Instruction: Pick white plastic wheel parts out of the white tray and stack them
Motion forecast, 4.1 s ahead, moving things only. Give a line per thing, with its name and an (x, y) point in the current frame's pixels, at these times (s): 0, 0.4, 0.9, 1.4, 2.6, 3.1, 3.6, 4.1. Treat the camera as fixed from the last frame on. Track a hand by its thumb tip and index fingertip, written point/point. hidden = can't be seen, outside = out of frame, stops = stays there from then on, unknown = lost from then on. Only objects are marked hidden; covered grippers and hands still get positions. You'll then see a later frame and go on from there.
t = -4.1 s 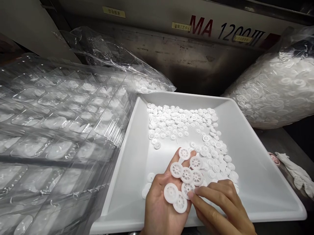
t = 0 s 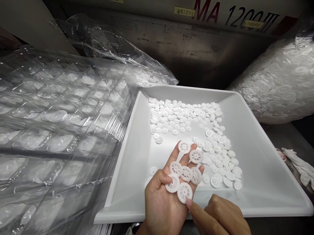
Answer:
bunch of white plastic wheels: (184, 172) (184, 171) (182, 169) (180, 168) (192, 187) (175, 187) (177, 199) (183, 209)

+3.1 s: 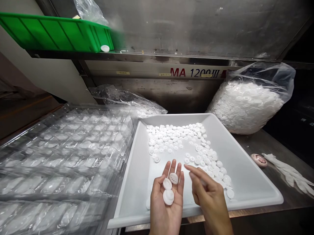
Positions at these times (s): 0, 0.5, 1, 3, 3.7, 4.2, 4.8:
bunch of white plastic wheels: (169, 188) (172, 196) (177, 204) hidden hidden (203, 186) (188, 198)
left hand: (167, 175)/(167, 164) (170, 177)/(176, 165) (174, 176)/(177, 167) unknown
right hand: (191, 175)/(187, 165) (181, 193)/(174, 182) (181, 187)/(176, 178) unknown

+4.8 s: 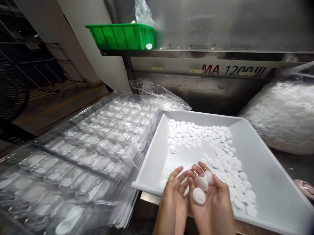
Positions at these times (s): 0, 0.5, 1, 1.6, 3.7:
bunch of white plastic wheels: (202, 187) (160, 172) (156, 171) (163, 176) (170, 175)
left hand: (178, 181)/(182, 174) (162, 163)/(161, 153) (158, 160)/(160, 150) (160, 164)/(169, 155) (167, 167)/(174, 154)
right hand: (208, 173)/(196, 166) (186, 169)/(179, 160) (172, 172)/(171, 168) (175, 170)/(170, 163) (176, 176)/(174, 172)

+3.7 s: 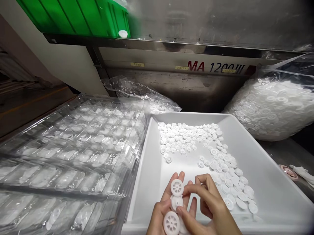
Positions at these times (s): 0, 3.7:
bunch of white plastic wheels: (176, 206) (190, 203)
left hand: (169, 193)/(175, 174) (186, 211)/(185, 175)
right hand: (182, 204)/(179, 198) (206, 218)/(200, 209)

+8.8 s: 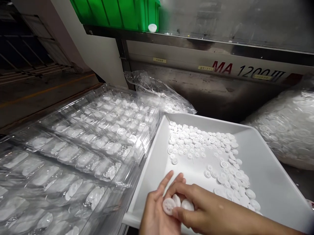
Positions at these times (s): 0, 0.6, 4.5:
bunch of white plastic wheels: (177, 205) (197, 204) outside
left hand: (167, 187)/(173, 174) (196, 202)/(195, 182) (188, 226)/(198, 196)
right hand: (177, 206)/(171, 203) (203, 200)/(202, 200) outside

